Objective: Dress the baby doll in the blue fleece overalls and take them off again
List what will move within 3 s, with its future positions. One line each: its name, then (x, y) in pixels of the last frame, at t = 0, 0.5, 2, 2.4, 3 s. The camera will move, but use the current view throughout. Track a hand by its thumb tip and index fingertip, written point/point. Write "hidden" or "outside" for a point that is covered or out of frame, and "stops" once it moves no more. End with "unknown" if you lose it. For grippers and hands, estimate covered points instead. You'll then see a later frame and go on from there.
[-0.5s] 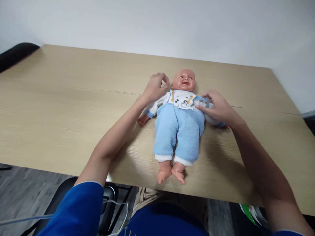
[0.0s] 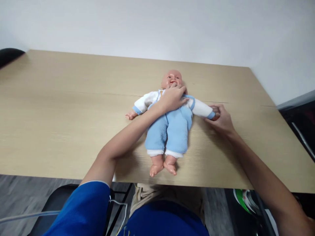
left hand: (186, 99)/(185, 95) (189, 101)/(192, 96) (180, 91)/(184, 88) (178, 94)/(185, 89) (182, 93)/(184, 90)
right hand: (202, 118)/(209, 107) (195, 98)/(206, 84) unknown

